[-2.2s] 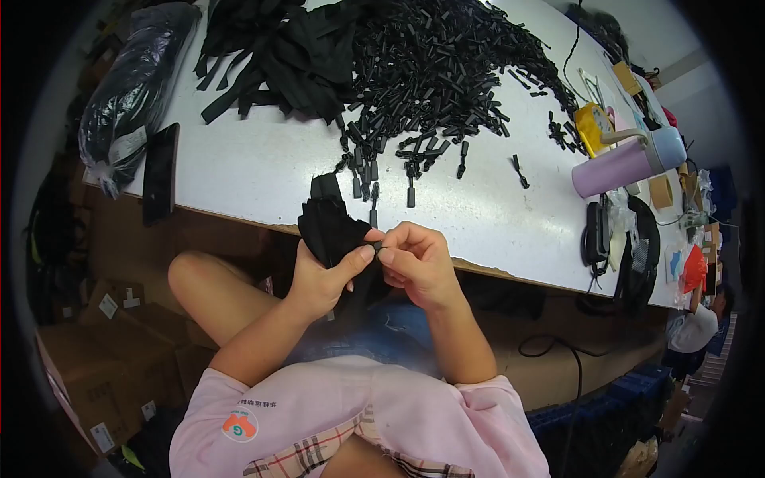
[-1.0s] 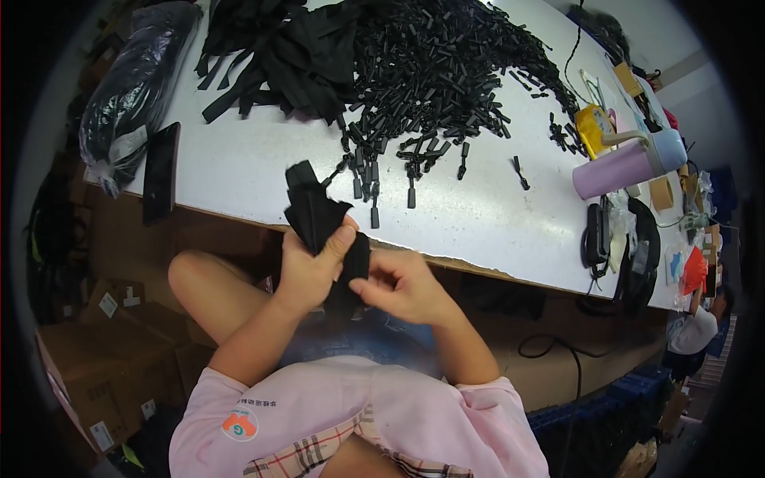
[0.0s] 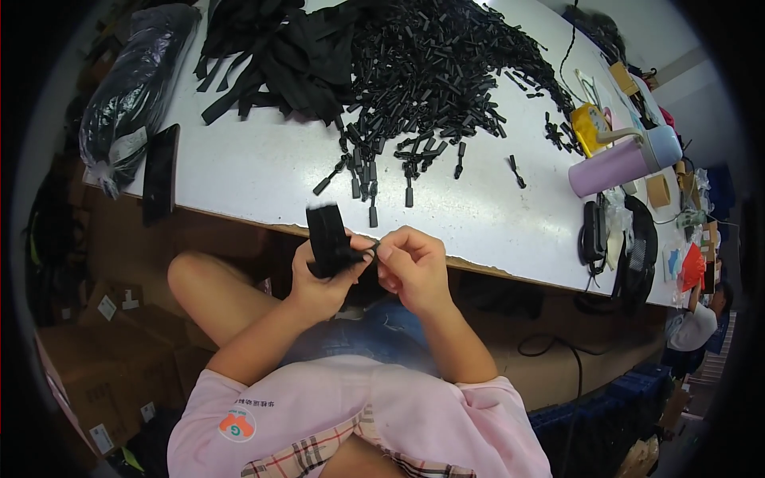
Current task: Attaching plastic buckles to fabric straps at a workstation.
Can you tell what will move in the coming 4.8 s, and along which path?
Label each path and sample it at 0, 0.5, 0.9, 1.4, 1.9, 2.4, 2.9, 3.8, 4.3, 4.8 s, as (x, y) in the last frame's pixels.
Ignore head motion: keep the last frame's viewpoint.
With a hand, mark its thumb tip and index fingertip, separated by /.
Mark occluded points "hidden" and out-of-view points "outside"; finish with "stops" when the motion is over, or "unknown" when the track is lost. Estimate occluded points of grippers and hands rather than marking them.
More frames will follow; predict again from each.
bundle of black fabric straps: (330, 245) (323, 230) (335, 229) (335, 228) (328, 228) (324, 226) (325, 227) (343, 228) (321, 226) (350, 254)
black plastic zipper pull: (409, 190) (417, 198) (413, 210) stops
black plastic zipper pull: hidden hidden (419, 178) (372, 219) (366, 235) (374, 242) (373, 242) hidden hidden hidden
left hand: (367, 256)/(366, 245) (349, 232)/(351, 228) (365, 241)/(366, 236) (376, 242)/(369, 233) (368, 242)/(366, 227) (364, 246)/(367, 234) (365, 243)/(367, 228) (363, 250)/(366, 241) (344, 239)/(351, 223) (359, 251)/(373, 278)
right hand: (382, 248)/(380, 254) (429, 199)/(423, 181) (437, 191)/(436, 184) (391, 235)/(393, 225) (378, 244)/(380, 234) (388, 246)/(387, 246) (376, 251)/(374, 249) (360, 251)/(370, 222) (378, 244)/(381, 226) (363, 276)/(362, 264)

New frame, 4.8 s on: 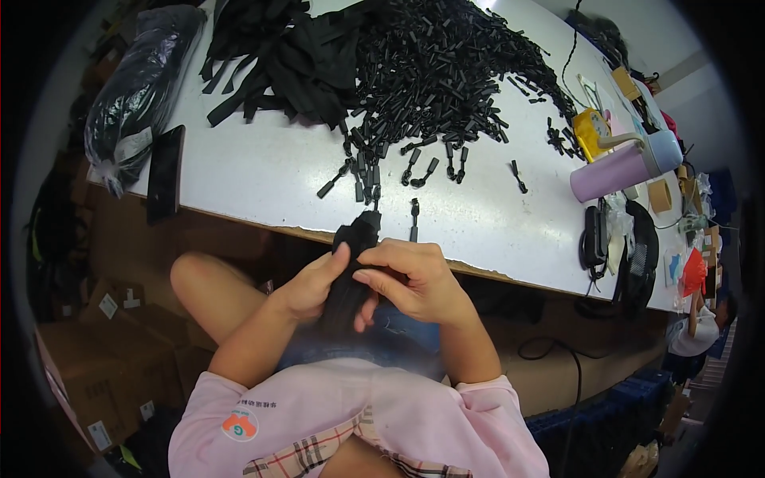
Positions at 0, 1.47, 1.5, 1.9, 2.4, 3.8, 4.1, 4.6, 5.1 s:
bundle of black fabric straps: (351, 257) (338, 244) (338, 244) (333, 239) (335, 238) (330, 237) (331, 236) (332, 231) (353, 237)
black plastic zipper pull: (415, 220) (415, 220) (415, 220) (412, 221) (376, 244) (377, 248) (376, 251) hidden hidden
left hand: (360, 253)/(374, 281) (371, 262)/(369, 260) (370, 261)/(369, 258) (359, 242)/(366, 239) (370, 248)/(368, 243) (369, 252)/(373, 238) (369, 253)/(374, 242) (362, 248)/(365, 248) (375, 268)/(375, 263)
right hand: (364, 278)/(363, 267) (383, 262)/(381, 264) (383, 262)/(381, 264) (411, 207)/(417, 205) (391, 247)/(384, 239) (385, 252)/(385, 251) (383, 259)/(381, 258) (374, 264)/(380, 256) (371, 255)/(373, 236)

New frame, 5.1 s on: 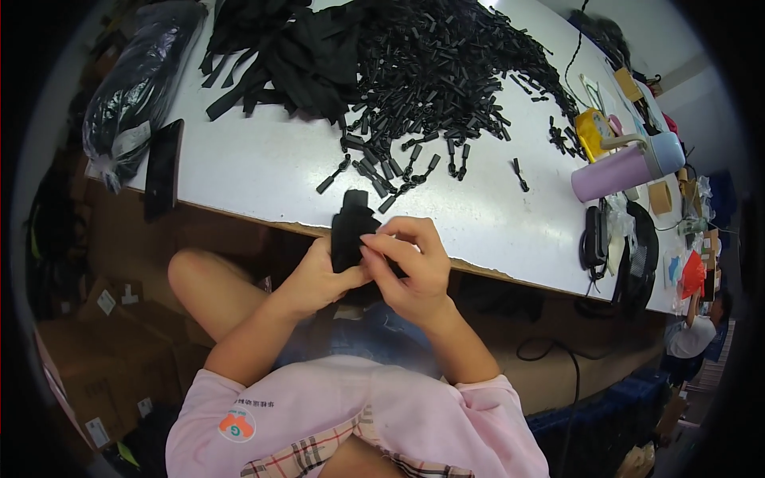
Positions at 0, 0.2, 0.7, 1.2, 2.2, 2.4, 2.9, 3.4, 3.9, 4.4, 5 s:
bundle of black fabric straps: (351, 233) (328, 233) (320, 228) (332, 229) (327, 229) (326, 225) (326, 224) (328, 225) (322, 219) (329, 230) (320, 225)
black plastic zipper pull: (428, 170) (428, 170) (428, 170) (433, 165) (372, 234) (373, 241) (374, 239) (379, 247) hidden hidden hidden
left hand: (374, 265)/(374, 260) (365, 260)/(365, 246) (350, 236)/(357, 235) (368, 243)/(366, 236) (366, 242)/(365, 227) (369, 243)/(372, 231) (366, 241)/(371, 230) (367, 248)/(370, 236) (349, 224)/(353, 232) (365, 257)/(362, 253) (347, 232)/(354, 231)
right hand: (370, 252)/(372, 233) (374, 257)/(371, 256) (385, 207)/(393, 206) (426, 183)/(427, 182) (376, 244)/(380, 237) (382, 249)/(384, 248) (381, 243)/(381, 244) (379, 255)/(375, 255) (357, 287)/(365, 276) (380, 251)/(380, 249) (385, 214)/(391, 201)

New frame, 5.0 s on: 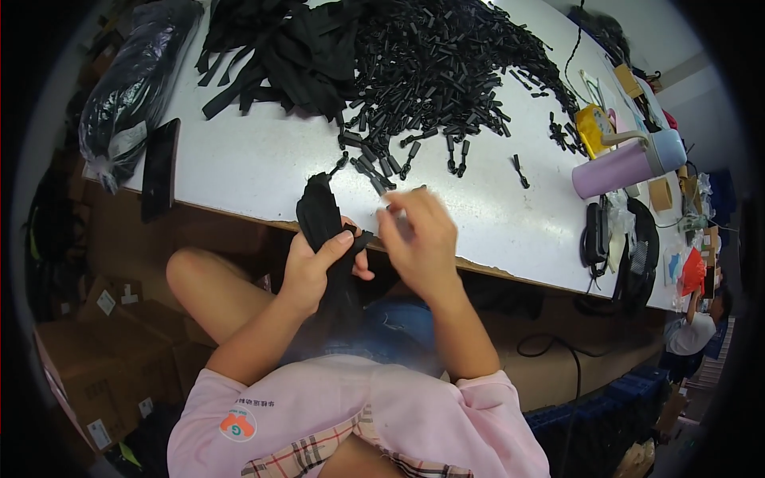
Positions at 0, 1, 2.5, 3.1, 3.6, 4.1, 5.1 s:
black plastic zipper pull: hidden (375, 220) (374, 244) hidden hidden hidden hidden
left hand: (349, 230)/(356, 230) (372, 245)/(370, 237) (367, 254)/(369, 243) (365, 241)/(367, 239) (377, 248)/(372, 235) (370, 251)/(370, 247) (334, 225)/(341, 244)
right hand: (388, 212)/(394, 199) (382, 241)/(381, 232) (378, 252)/(374, 253) (380, 247)/(383, 242) (389, 242)/(395, 230) (384, 255)/(389, 242) (390, 188)/(395, 169)

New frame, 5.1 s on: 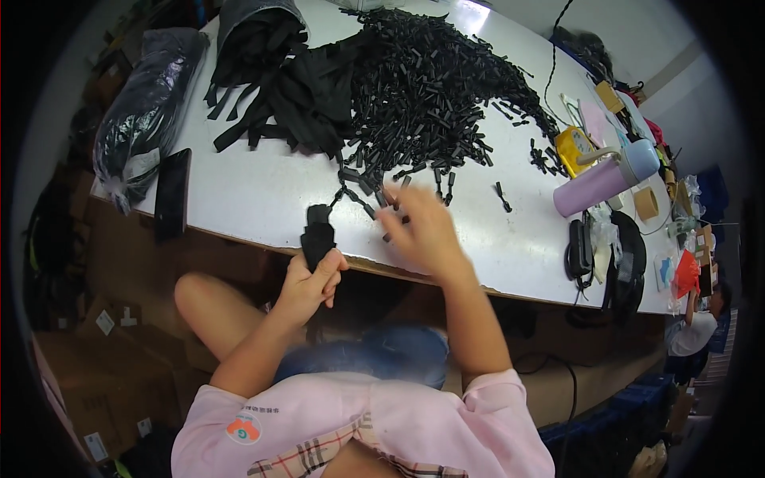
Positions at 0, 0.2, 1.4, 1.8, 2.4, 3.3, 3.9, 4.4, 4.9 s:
bundle of black fabric straps: (318, 243) (342, 245) (347, 274) (349, 257) (355, 256) (340, 254) stops
handful of black plastic zipper pulls: (428, 143) (437, 147) (442, 188) stops
black plastic zipper pull: hidden hidden (443, 224) (445, 221) (388, 269) (383, 262) (381, 266) stops
left hand: (338, 251)/(344, 268) (353, 256)/(364, 270) (382, 284)/(383, 275) (368, 262)/(376, 263) (385, 276)/(383, 275) (378, 270)/(377, 257) (377, 269)/(379, 257) (380, 274)/(379, 263) (376, 271)/(378, 263)
right hand: (387, 218)/(392, 201) (411, 166)/(416, 138) (389, 289)/(385, 291) (447, 241)/(448, 226) (399, 274)/(402, 266) (387, 275)/(391, 267) (387, 274)/(387, 273) (385, 278)/(384, 282) (385, 279)/(385, 282)

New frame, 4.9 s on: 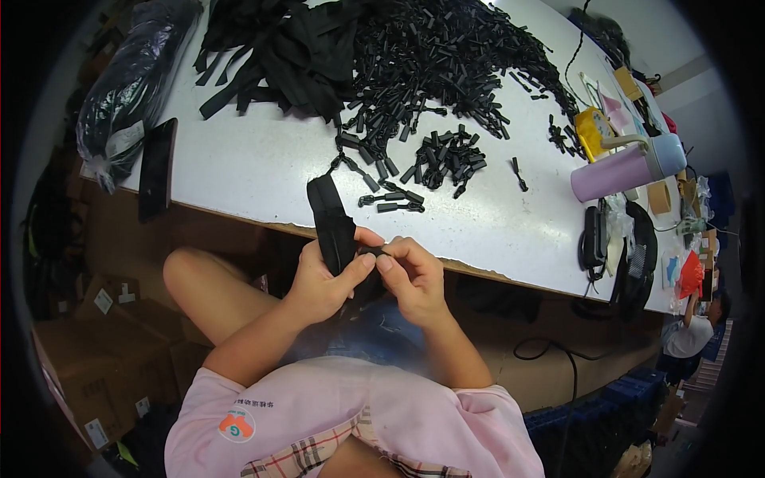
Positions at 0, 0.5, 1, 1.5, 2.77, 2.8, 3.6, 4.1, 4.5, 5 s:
black plastic zipper pull: hidden hidden hidden hidden (445, 182) (436, 189) (432, 195) stops
black plastic zipper pull: hidden hidden hidden hidden hidden hidden (379, 223) (380, 230) (373, 237) (379, 247)
left hand: (371, 252)/(374, 243) (367, 256)/(372, 252) (356, 236)/(359, 240) (367, 278)/(369, 261) (376, 249)/(374, 242) (376, 249)/(374, 242) (374, 248)/(374, 244) (375, 251)/(374, 246) (371, 244)/(370, 231) (371, 251)/(376, 238)
right hand: (381, 260)/(381, 263) (381, 267)/(383, 261) (359, 298)/(363, 282) (378, 267)/(382, 272) (449, 188)/(456, 190) (450, 188)/(457, 191) (383, 249)/(386, 240) (393, 247)/(392, 234) (386, 248)/(388, 235) (389, 251)/(389, 249)

